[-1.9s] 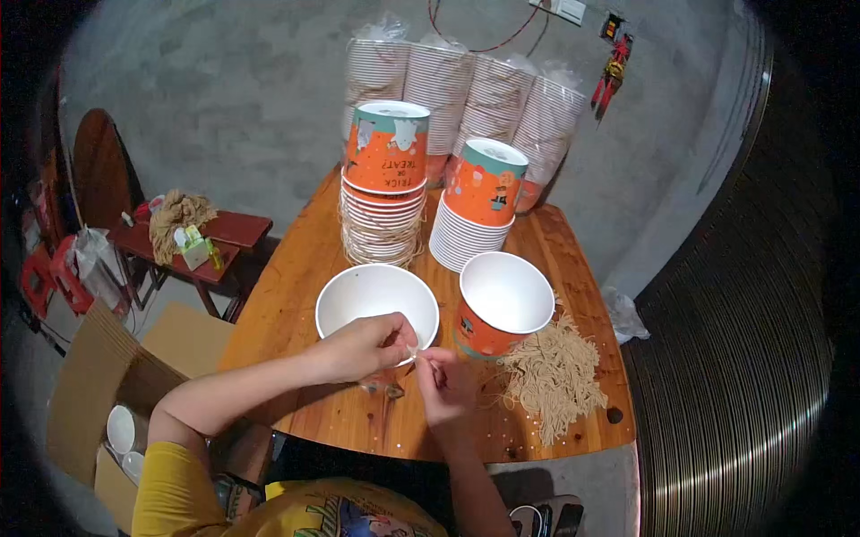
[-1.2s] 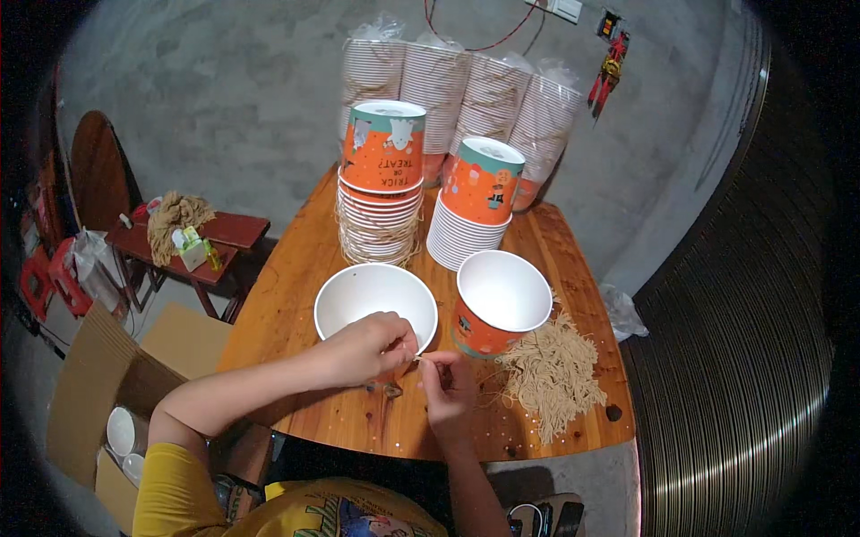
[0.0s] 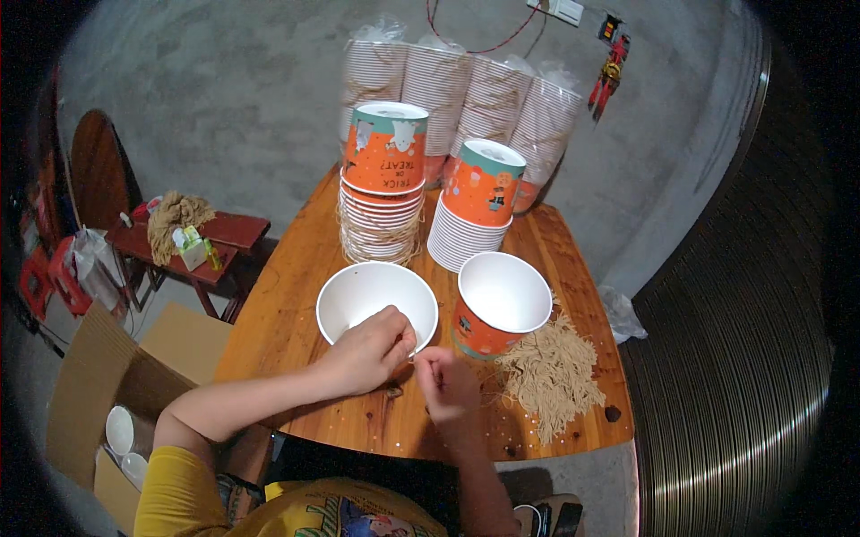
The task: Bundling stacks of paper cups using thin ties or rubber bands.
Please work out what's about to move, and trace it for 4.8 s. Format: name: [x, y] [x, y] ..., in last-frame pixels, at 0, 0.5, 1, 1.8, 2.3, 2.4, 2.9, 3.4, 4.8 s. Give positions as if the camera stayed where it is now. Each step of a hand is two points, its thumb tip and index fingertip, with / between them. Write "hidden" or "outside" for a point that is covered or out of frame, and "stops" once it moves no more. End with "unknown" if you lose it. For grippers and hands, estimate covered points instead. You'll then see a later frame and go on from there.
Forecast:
orange Halloween paper cup: [378, 313] [393, 329] [383, 327] [386, 327] [353, 326] stops
piece of jute twine: [411, 357] [394, 365] [375, 342] [392, 330] [416, 326] [417, 329] [401, 325] [378, 326] [371, 316]
left hand: [411, 344]/[402, 338] [363, 378]/[359, 365] [370, 358]/[362, 360] [317, 343]/[327, 337] [307, 292]/[322, 286] [320, 292]/[331, 281] [408, 387]/[403, 381] [400, 377]/[391, 369] [382, 355]/[376, 357]
right hand: [423, 363]/[425, 355] [415, 346]/[419, 339] [379, 340]/[393, 339] [431, 317]/[416, 319] [513, 376]/[511, 367] [501, 377]/[504, 369] [441, 372]/[445, 366] [410, 376]/[411, 368] [387, 373]/[397, 371]

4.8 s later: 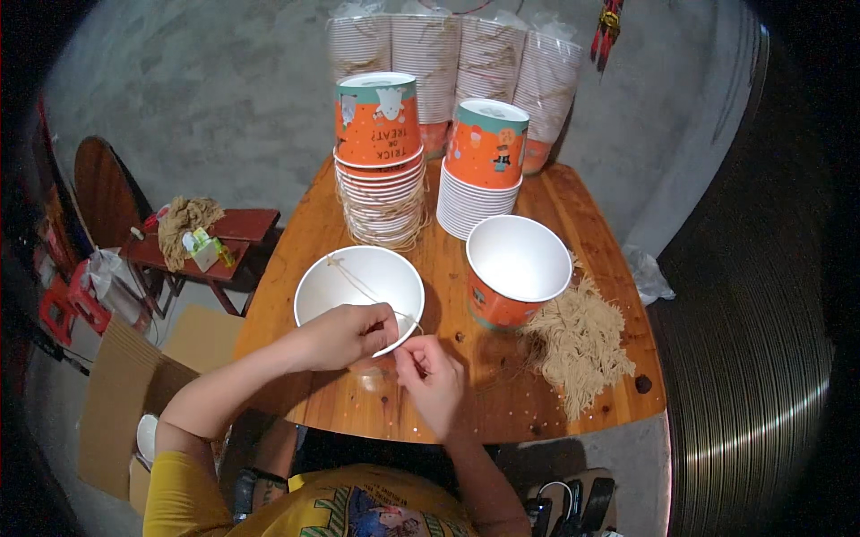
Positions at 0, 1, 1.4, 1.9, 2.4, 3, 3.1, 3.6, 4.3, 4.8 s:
orange Halloween paper cup: [359, 302] [366, 301] [368, 305] [371, 304] stops
piece of jute twine: [376, 297] [371, 287] [381, 289] [383, 287] [386, 290] [388, 288] [387, 288] [383, 286] [403, 297] [405, 299]
left hand: [390, 337]/[385, 339] [407, 332]/[415, 330] [418, 343]/[425, 347] [423, 339]/[428, 342] [420, 336]/[428, 333] [408, 337]/[415, 326] [408, 336]/[413, 325] [413, 337]/[417, 322] [410, 340]/[408, 330] [409, 338]/[408, 331]
right hand: [398, 355]/[409, 353] [421, 346]/[421, 336] [429, 310]/[431, 305] [434, 348]/[443, 340] [426, 346]/[429, 344] [432, 355]/[415, 339] [432, 355]/[415, 340] [429, 339]/[431, 334] [424, 337]/[434, 340] [428, 342]/[432, 343]

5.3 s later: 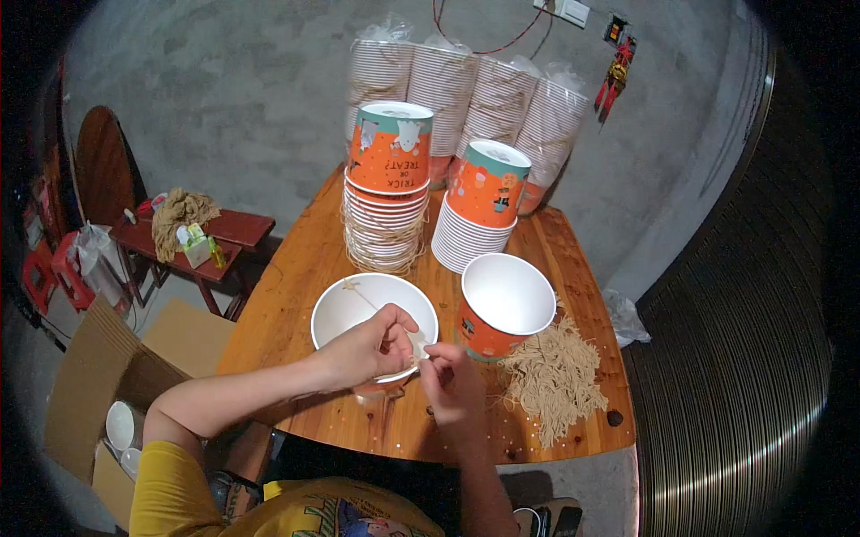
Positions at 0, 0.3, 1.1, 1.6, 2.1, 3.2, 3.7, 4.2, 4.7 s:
orange Halloween paper cup: [374, 325] [375, 325] [378, 323] [378, 323] [378, 320] [332, 326] [332, 313] [392, 85] [391, 134]
piece of jute twine: [374, 306] [375, 306] [389, 316] [389, 315] [399, 318] [368, 318] [388, 313] hidden hidden
left hand: [408, 363]/[413, 335] [412, 365]/[416, 336] [405, 356]/[402, 356] [408, 355]/[405, 356] [402, 355]/[394, 348] [366, 382]/[362, 379] [321, 352]/[315, 341] [248, 252]/[246, 246] [306, 286]/[304, 285]
right hand: [424, 365]/[428, 356] [425, 367]/[423, 360] [431, 366]/[433, 363] [425, 371]/[426, 360] [430, 381]/[433, 374] [409, 347]/[414, 343] [410, 360]/[407, 342] [444, 135]/[439, 140] [417, 190]/[413, 195]

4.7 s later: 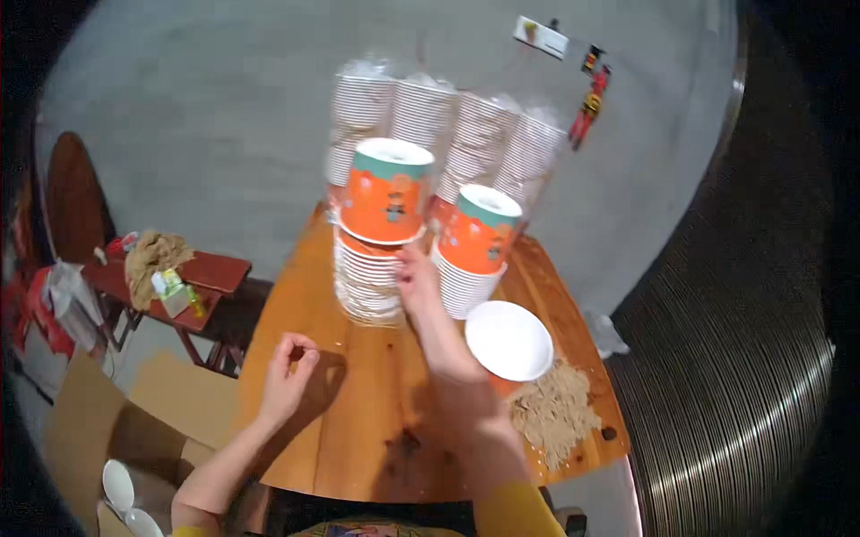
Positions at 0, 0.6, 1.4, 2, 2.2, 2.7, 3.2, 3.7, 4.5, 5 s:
orange Halloween paper cup: [508, 346] [508, 351] [453, 371] [449, 372] [449, 378] [451, 384] [452, 387] [454, 386] [443, 396] [441, 388]
piece of jute twine: hidden hidden hidden hidden hidden [443, 409] [444, 407] [459, 412] [473, 404] [444, 428]
left hand: [309, 353]/[307, 351] [450, 355]/[467, 340] [409, 405]/[433, 380] [420, 403]/[431, 390] [415, 390]/[423, 381] [408, 389]/[417, 378] [408, 393]/[418, 381] [435, 414]/[445, 400] [418, 428]/[446, 405] [417, 432]/[443, 413]
right hand: [406, 243]/[401, 247] [486, 437]/[481, 430] [483, 432]/[487, 423] [395, 477]/[398, 473] [438, 439]/[441, 442] [450, 419]/[453, 419] [448, 417]/[451, 415] [462, 415]/[466, 409] [482, 406]/[486, 406] [453, 433]/[456, 434]

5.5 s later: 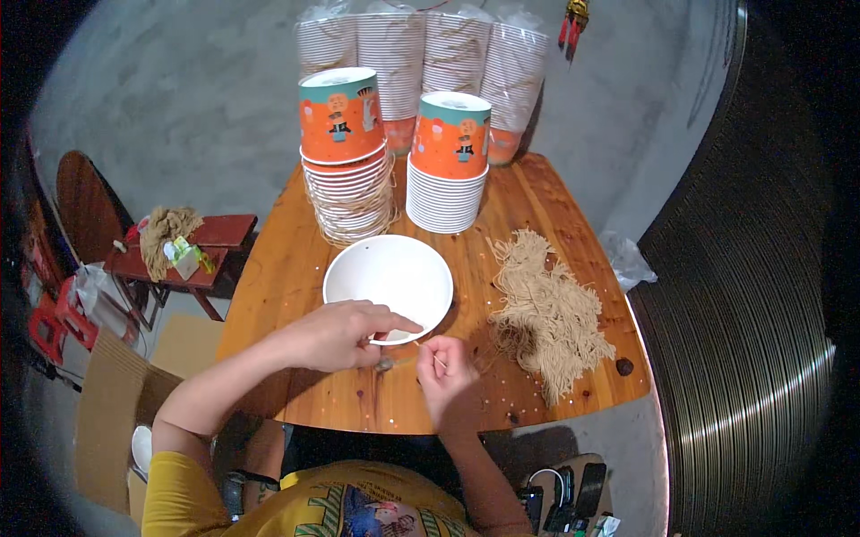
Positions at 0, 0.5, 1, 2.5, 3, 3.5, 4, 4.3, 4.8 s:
piece of jute twine: [417, 344] [417, 338] [425, 340] [441, 332] [433, 331] [406, 334] [419, 325] [420, 330] [419, 320]
left hand: [378, 352]/[414, 329] [407, 334]/[409, 333] [421, 302]/[419, 308] [428, 328]/[431, 333] [427, 327]/[432, 329] [422, 323]/[427, 319] [420, 322]/[420, 313] [412, 338]/[424, 320] [427, 350]/[428, 308]
right hand: [422, 349]/[430, 348] [421, 342]/[428, 341] [442, 338]/[445, 333] [453, 339]/[454, 339] [428, 348]/[432, 347] [409, 349]/[411, 344] [426, 330]/[430, 329] stops

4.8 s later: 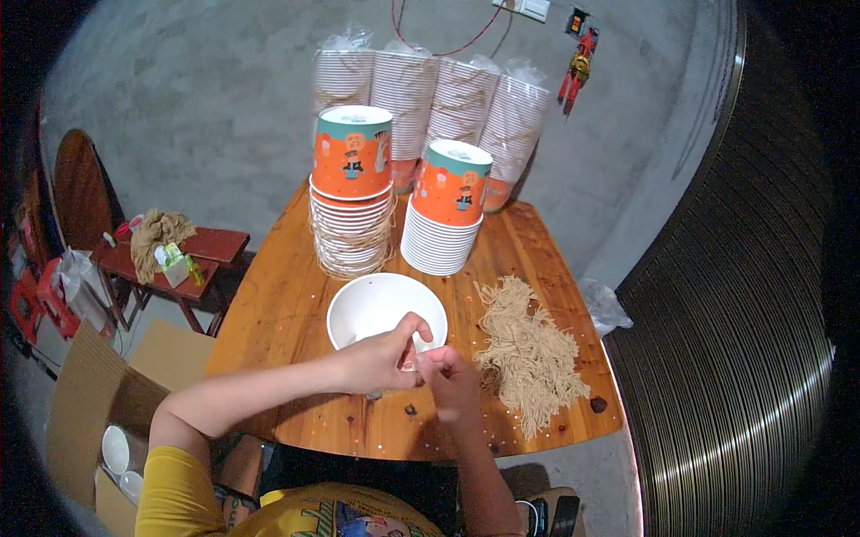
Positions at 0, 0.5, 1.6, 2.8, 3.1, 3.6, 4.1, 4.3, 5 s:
left hand: [420, 382]/[423, 343] [406, 366]/[418, 347] [423, 365]/[418, 366] [427, 365]/[430, 363] [418, 360]/[424, 356] [410, 369]/[424, 355] [414, 370]/[420, 358] [413, 369]/[410, 364] [411, 366]/[408, 357]
right hand: [420, 358]/[418, 362] [421, 376]/[426, 371] [412, 373]/[420, 368] [415, 376]/[427, 377] [419, 377]/[421, 370] [431, 373]/[434, 368] [422, 369]/[428, 368] stops

